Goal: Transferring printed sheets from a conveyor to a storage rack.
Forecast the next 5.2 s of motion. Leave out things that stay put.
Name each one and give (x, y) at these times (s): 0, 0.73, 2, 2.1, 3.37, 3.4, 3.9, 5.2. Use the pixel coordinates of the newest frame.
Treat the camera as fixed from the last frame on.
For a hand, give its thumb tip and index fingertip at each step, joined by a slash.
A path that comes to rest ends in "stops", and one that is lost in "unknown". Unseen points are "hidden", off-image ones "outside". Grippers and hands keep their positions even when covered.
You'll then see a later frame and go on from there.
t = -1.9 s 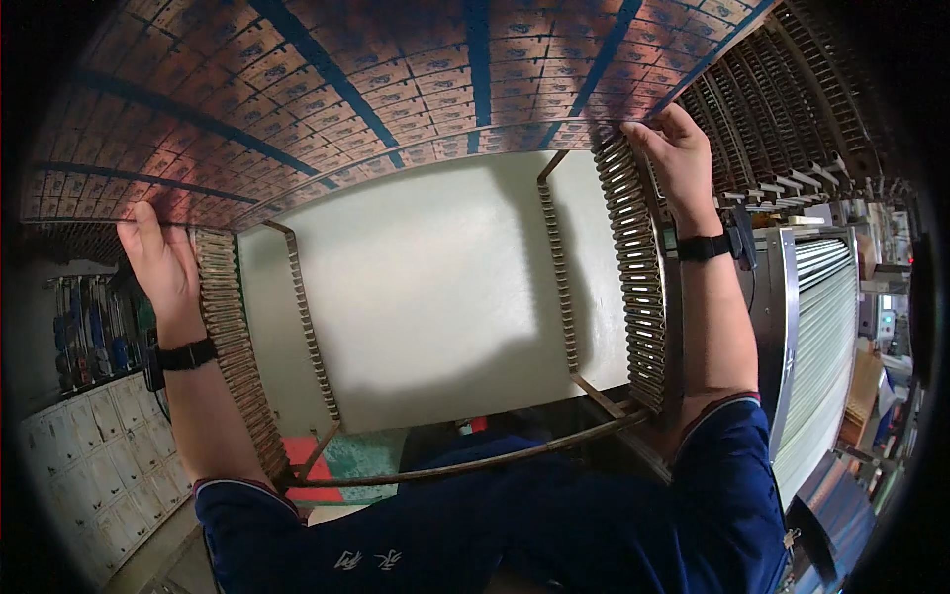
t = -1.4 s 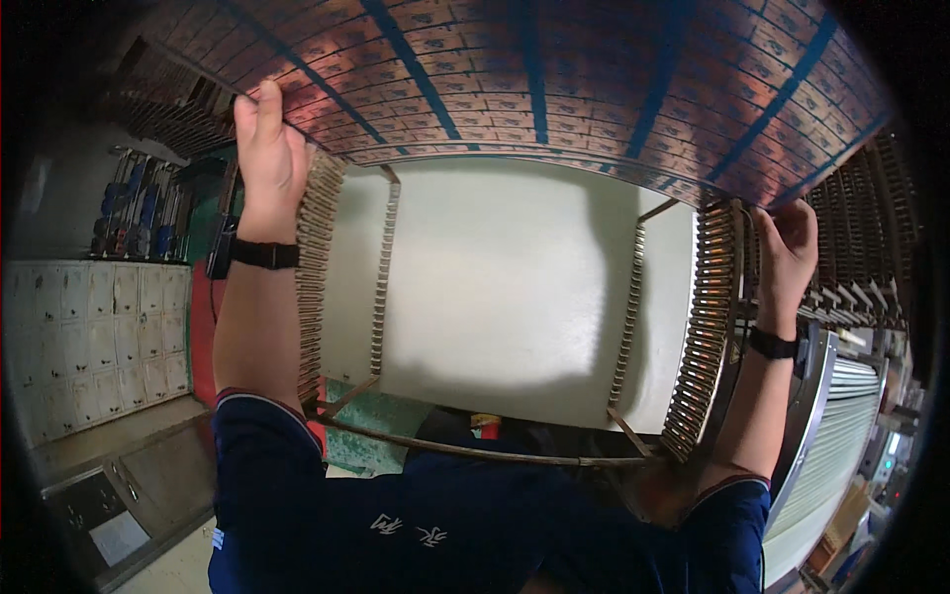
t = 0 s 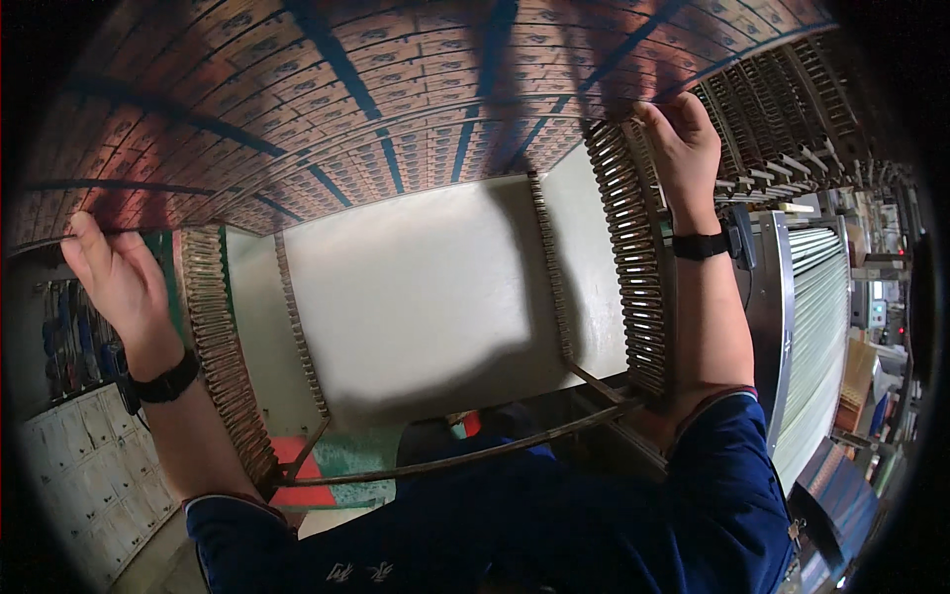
copper printed sheets with blue stripes: (401, 67) (292, 123) (269, 119) (275, 123) (387, 93) (375, 97) (284, 135) (401, 103)
left hand: (77, 224)/(87, 207) (109, 182)/(124, 171) (50, 207)/(76, 172) (83, 199)/(98, 177) (85, 227)/(101, 204) (88, 222)/(104, 197) (97, 210)/(108, 192) (102, 224)/(107, 216)
right hand: (641, 105)/(645, 98) (644, 117)/(644, 114) (669, 107)/(672, 100) (660, 111)/(663, 105) (626, 123)/(629, 118) (627, 125)/(631, 121) (644, 124)/(643, 113) (626, 135)/(634, 125)

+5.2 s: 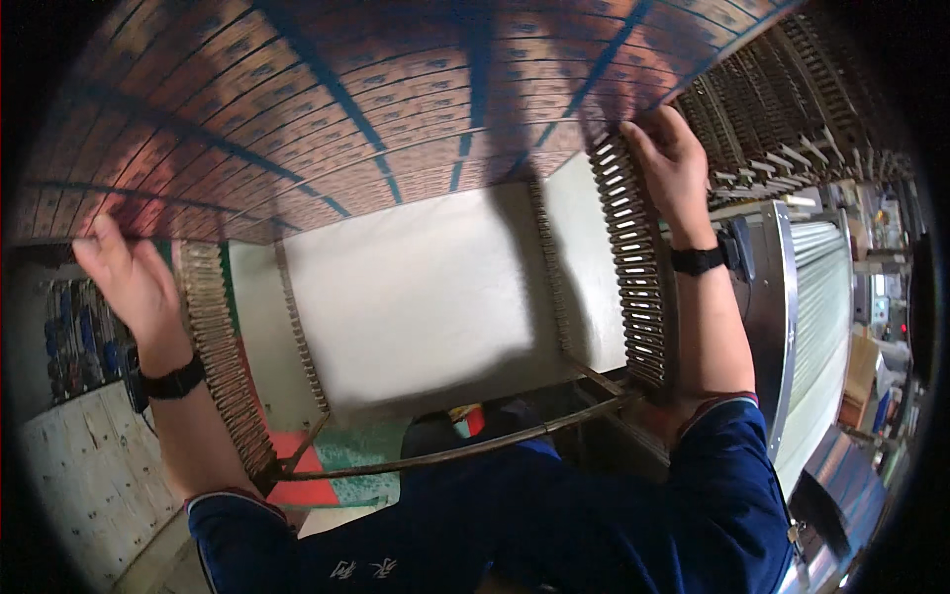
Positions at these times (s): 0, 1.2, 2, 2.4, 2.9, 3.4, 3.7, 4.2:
copper printed sheets with blue stripes: (401, 89) (338, 258) stops
slotted metal rack: (423, 297) (423, 297) (423, 297) (423, 297) (423, 297) (423, 297) (423, 297) (398, 243)
left hand: (99, 220)/(104, 212) (120, 226)/(123, 204) (146, 294)/(95, 278) (113, 390)/(107, 330) (140, 382)/(117, 347) (150, 392)/(124, 359) (158, 375)/(131, 364) (192, 326)/(186, 313)
right hand: (629, 125)/(637, 116) (675, 136)/(666, 131) (705, 200)/(691, 189) unknown

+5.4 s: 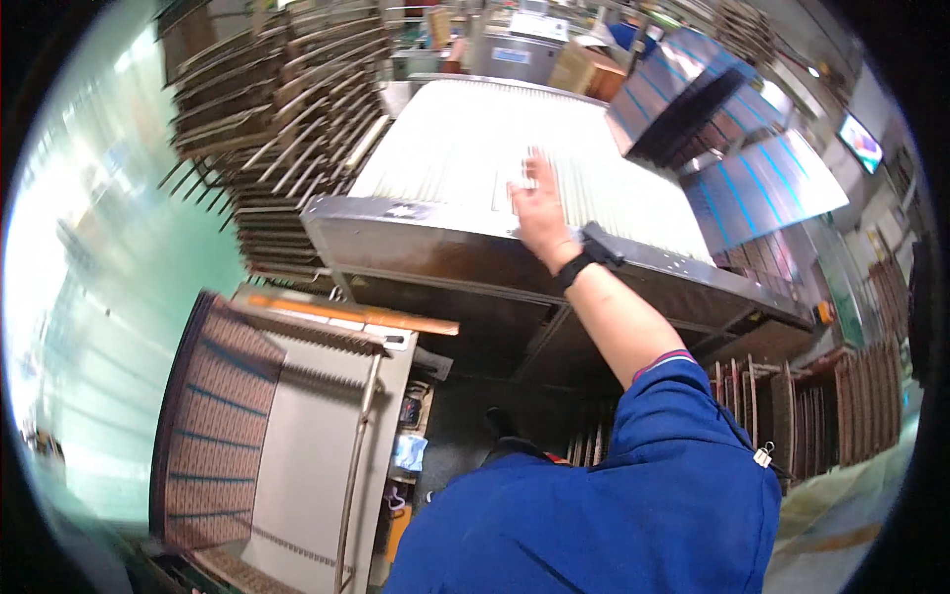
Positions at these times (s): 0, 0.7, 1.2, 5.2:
copper printed sheets with blue stripes: (683, 107) (683, 107) (683, 107) (163, 450)
left hand: outside/(197, 588) (369, 254)/(374, 246) (496, 187)/(500, 194) (134, 582)/(129, 570)
right hand: (509, 187)/(529, 159) (762, 283)/(768, 285) (785, 283)/(779, 297) unknown

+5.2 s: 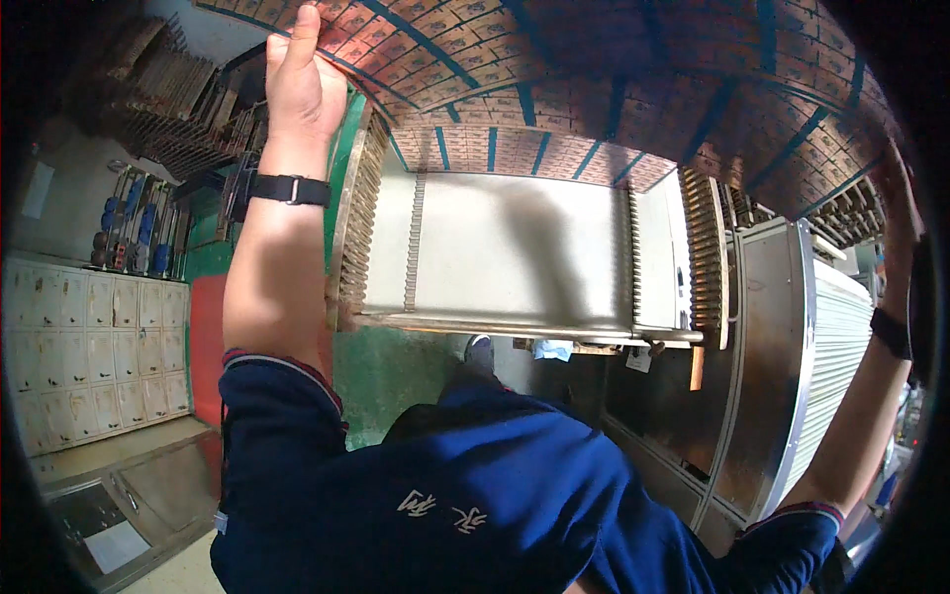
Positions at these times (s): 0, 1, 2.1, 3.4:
copper printed sheets with blue stripes: (594, 59) (542, 53) (535, 72) (549, 136)
left hand: (306, 12)/(322, 6) (291, 34)/(305, 32) (317, 67)/(316, 70) (301, 84)/(301, 65)

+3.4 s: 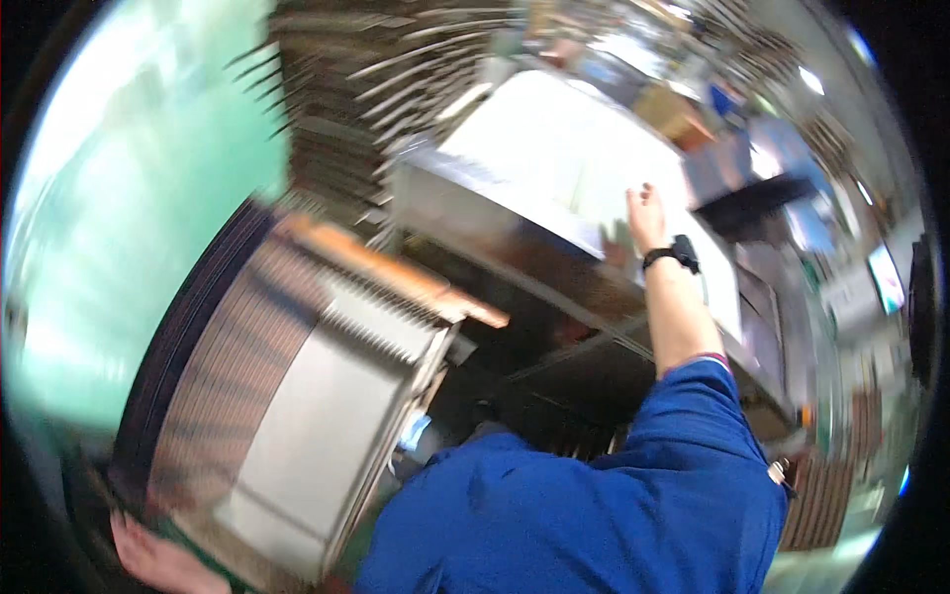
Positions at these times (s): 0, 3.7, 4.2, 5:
copper printed sheets with blue stripes: (750, 186) (397, 536) (153, 323) (141, 361)
left hand: (127, 527)/(113, 516) (140, 580)/(132, 550) (87, 538)/(77, 512) (103, 541)/(100, 532)

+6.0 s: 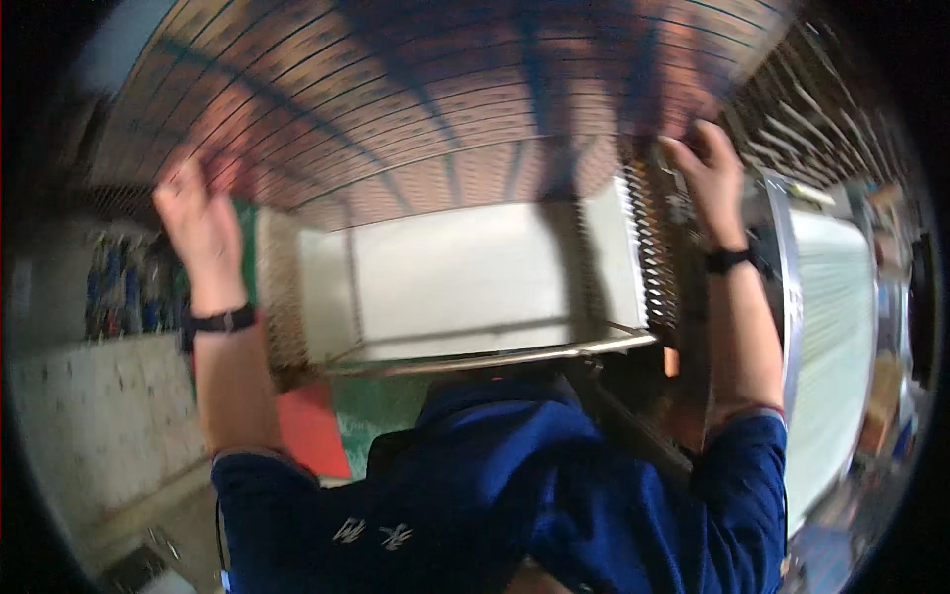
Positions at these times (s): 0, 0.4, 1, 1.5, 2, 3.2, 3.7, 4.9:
copper printed sheets with blue stripes: (430, 74) (425, 85) (430, 90) (419, 103) (455, 93) (384, 96) (387, 104) (415, 115)
left hand: (186, 161)/(189, 156) (193, 173)/(194, 170) (171, 174)/(178, 162) (183, 186)/(183, 178) (168, 189)/(178, 182) (128, 193)/(136, 173) (159, 196)/(167, 184) (169, 198)/(168, 188)
right hand: (669, 142)/(683, 128) (676, 149)/(680, 132) (698, 158)/(713, 141) (691, 157)/(697, 140) (677, 161)/(688, 149) (817, 168)/(820, 120) (783, 136)/(785, 96) (703, 190)/(707, 169)

